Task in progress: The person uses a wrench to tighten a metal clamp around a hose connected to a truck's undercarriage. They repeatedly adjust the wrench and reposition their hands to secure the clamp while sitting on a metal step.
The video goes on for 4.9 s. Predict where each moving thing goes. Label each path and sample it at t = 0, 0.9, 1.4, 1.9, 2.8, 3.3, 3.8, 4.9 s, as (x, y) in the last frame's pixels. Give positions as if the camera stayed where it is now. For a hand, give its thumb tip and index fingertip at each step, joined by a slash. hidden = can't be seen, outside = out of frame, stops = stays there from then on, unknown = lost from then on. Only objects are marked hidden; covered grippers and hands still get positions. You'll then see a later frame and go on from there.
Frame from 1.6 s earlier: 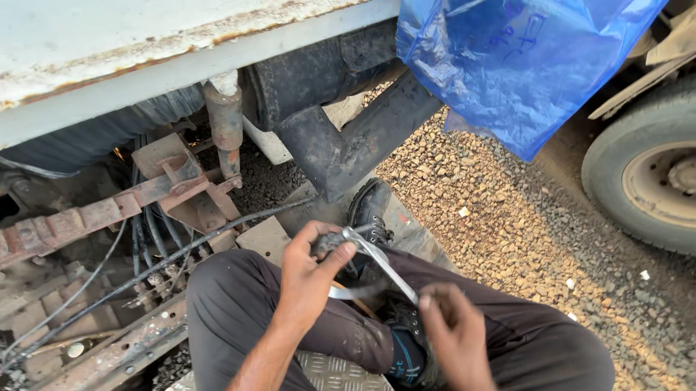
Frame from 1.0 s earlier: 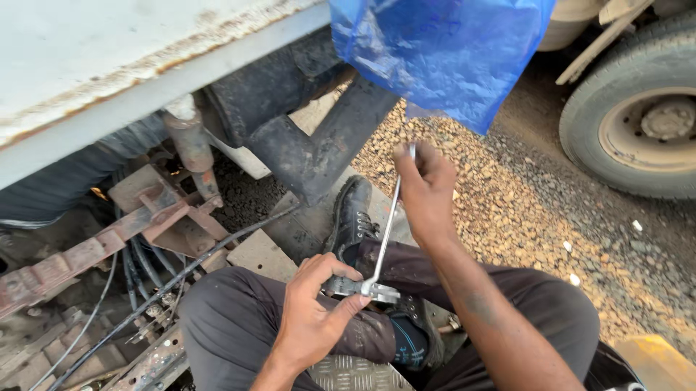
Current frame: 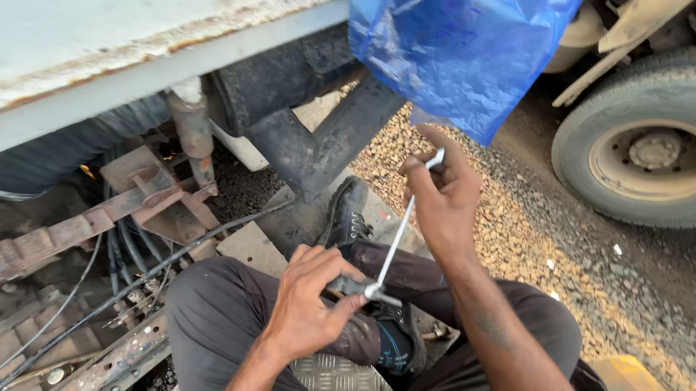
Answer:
silver ring wrench: (405, 222) (374, 281) (385, 258) (355, 276) (384, 251) (375, 274) (381, 288) (400, 240)
metal band hose clamp: (357, 291) (331, 264) (350, 286) (319, 241) (345, 278) (337, 248) (328, 262) (349, 285)
left hand: (364, 298)/(353, 282) (343, 265)/(336, 252) (355, 291)/(340, 275) (323, 238)/(313, 230) (351, 283)/(337, 268) (335, 243)/(324, 234) (339, 264)/(330, 248) (365, 293)/(354, 275)
right hand: (413, 167)/(423, 146) (373, 302)/(373, 285) (401, 225)/(403, 220) (375, 324)/(381, 304) (407, 225)/(405, 231) (409, 304)/(410, 296) (364, 304)/(368, 285) (399, 195)/(379, 243)

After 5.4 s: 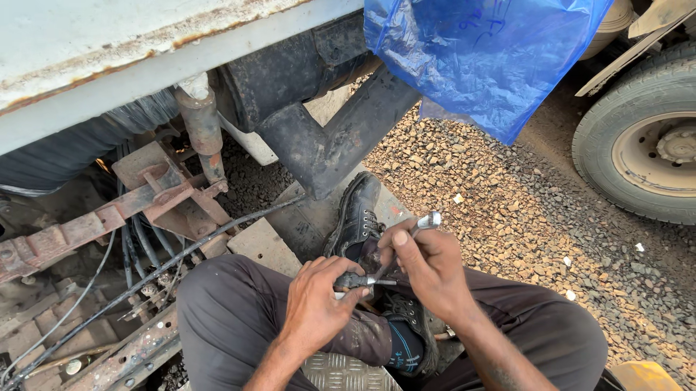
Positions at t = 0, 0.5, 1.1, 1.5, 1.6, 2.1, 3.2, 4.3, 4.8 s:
silver ring wrench: (400, 247) (404, 254) (431, 252) (415, 245) (416, 236) (413, 246) (426, 251) (404, 249) (397, 262)
metal band hose clamp: (351, 283) (349, 276) (337, 261) (343, 268) (337, 263) (341, 268) (339, 267) (348, 273) (351, 276)
left hand: (365, 294)/(358, 272) (358, 287)/(352, 265) (340, 266)/(332, 251) (332, 258)/(327, 247) (331, 256)/(325, 244) (326, 248)/(326, 240) (350, 270)/(339, 250) (357, 282)/(350, 264) (360, 285)/(343, 270)
right hand: (399, 231)/(386, 249) (404, 243)/(395, 261) (434, 252)/(421, 246) (444, 244)/(419, 238) (451, 237)/(426, 234) (448, 240)/(422, 241) (430, 244)/(418, 235) (408, 232)/(399, 236) (399, 253)/(387, 253)

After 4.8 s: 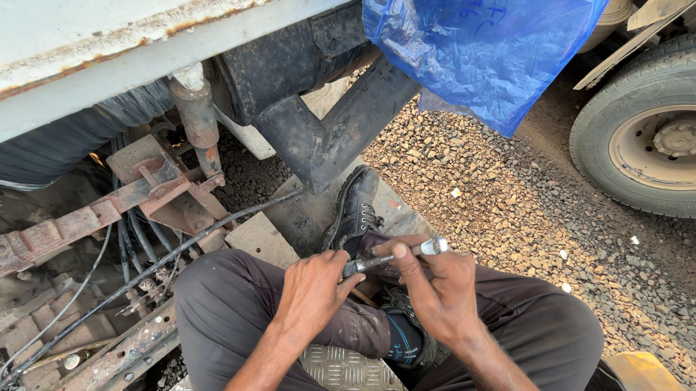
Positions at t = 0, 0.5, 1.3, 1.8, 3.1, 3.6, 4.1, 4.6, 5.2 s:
silver ring wrench: (396, 254) (399, 254) (375, 235) (371, 243) (355, 303) (347, 300) (350, 300) (378, 252) (347, 295)
metal band hose clamp: (350, 269) (354, 283) (342, 292) (342, 307) (318, 299) (319, 302) (316, 304) (322, 325) (320, 299)
left hand: (359, 278)/(342, 263) (369, 292)/(364, 269) (352, 297)/(332, 275) (339, 268)/(329, 281) (308, 235)/(302, 263) (315, 240)/(309, 267) (312, 240)/(303, 270) (337, 258)/(322, 288) (309, 233)/(306, 266)
right hand: (398, 246)/(386, 246) (403, 235)/(391, 239) (405, 167)/(405, 198) (390, 175)/(397, 209) (365, 341)/(362, 311) (348, 338)/(343, 280) (353, 338)/(346, 339) (404, 226)/(394, 227) (362, 350)/(355, 335)

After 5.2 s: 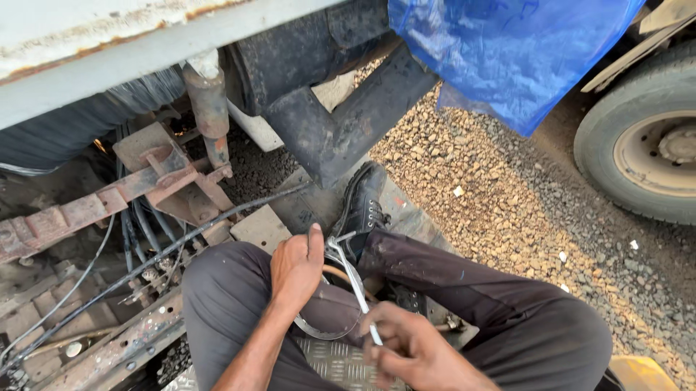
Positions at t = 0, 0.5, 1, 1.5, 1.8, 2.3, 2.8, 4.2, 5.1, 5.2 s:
silver ring wrench: (358, 292) (390, 259) (346, 279) (384, 299) (387, 257) (343, 224) (380, 292) (399, 276) (386, 305) (390, 292)
metal band hose clamp: (328, 295) (332, 323) (344, 332) (347, 310) (337, 320) (350, 332) (349, 312) (348, 322) (355, 322) (358, 320)
left hand: (319, 228)/(314, 261) (339, 249)/(323, 283) (354, 259)/(342, 277) (332, 240)/(326, 272) (337, 248)/(338, 279) (357, 267)/(342, 279) (334, 241)/(334, 274) (341, 253)/(341, 281) stops
right hand: (373, 349)/(366, 333) (419, 252)/(415, 251) (369, 267)/(347, 289) (406, 330)/(402, 316) (428, 249)/(423, 252) (357, 222)/(335, 237) (412, 337)/(397, 316) (442, 291)/(432, 280) (397, 340)/(391, 337) (424, 330)/(414, 318)

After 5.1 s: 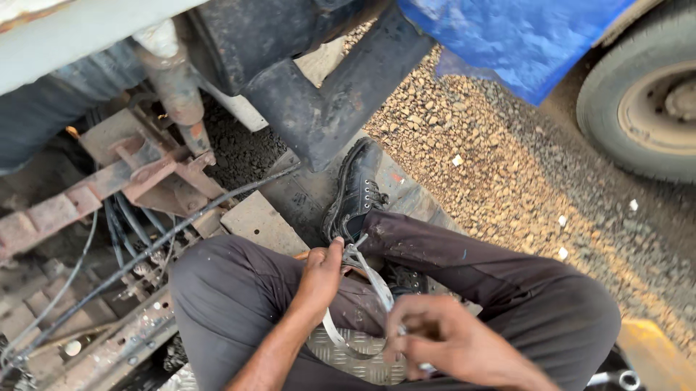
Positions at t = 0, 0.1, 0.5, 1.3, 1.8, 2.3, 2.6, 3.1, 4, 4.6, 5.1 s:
silver ring wrench: (385, 300) (390, 284) (395, 239) (387, 277) (390, 232) (388, 293) (409, 256) (348, 222) (402, 293) (393, 234) (352, 287)
metal band hose clamp: (355, 311) (358, 309) (346, 329) (358, 302) (360, 340) (356, 303) (358, 313) (368, 326) (362, 306) (356, 320) (354, 324)
left hand: (340, 241)/(343, 273) (339, 241)/(342, 272) (353, 257)/(352, 283) (335, 235)/(340, 265) (369, 267)/(349, 295) (339, 236)/(344, 266) (346, 243)/(343, 270) (367, 256)/(362, 286) (333, 238)/(339, 271) (349, 252)/(350, 276) (345, 243)/(346, 269)
right hand: (398, 338)/(392, 334) (426, 323)/(416, 310) (425, 226)/(417, 225) (427, 317)/(421, 309) (403, 214)/(384, 208) (399, 326)/(398, 321) (446, 259)/(438, 251) (369, 245)/(348, 238) (436, 301)/(415, 299) (435, 218)/(423, 218) (347, 299)/(341, 315)

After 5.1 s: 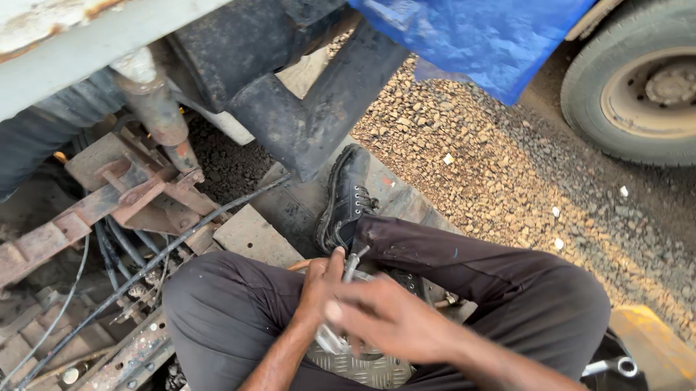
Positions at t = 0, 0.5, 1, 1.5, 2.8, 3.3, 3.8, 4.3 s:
silver ring wrench: (341, 295) (405, 260) (313, 305) (392, 269) (390, 240) (352, 300) (389, 244) (339, 295)
metal band hose clamp: (350, 331) (356, 330) (349, 338) (356, 310) (359, 327) (359, 297) (357, 326) (356, 288)
left hand: (336, 251)/(340, 277) (347, 261)/(348, 285) (346, 258)/(338, 291) (326, 246)/(334, 278) (342, 259)/(345, 282) (330, 248)/(337, 277) (341, 258)/(340, 287) (322, 244)/(331, 271)
right hand: (336, 308)/(334, 323) (434, 256)/(429, 250) (339, 299)/(326, 307) (439, 285)/(425, 274) (422, 229)/(415, 227) (350, 332)/(354, 342) (424, 230)/(416, 231) (338, 309)/(339, 335)

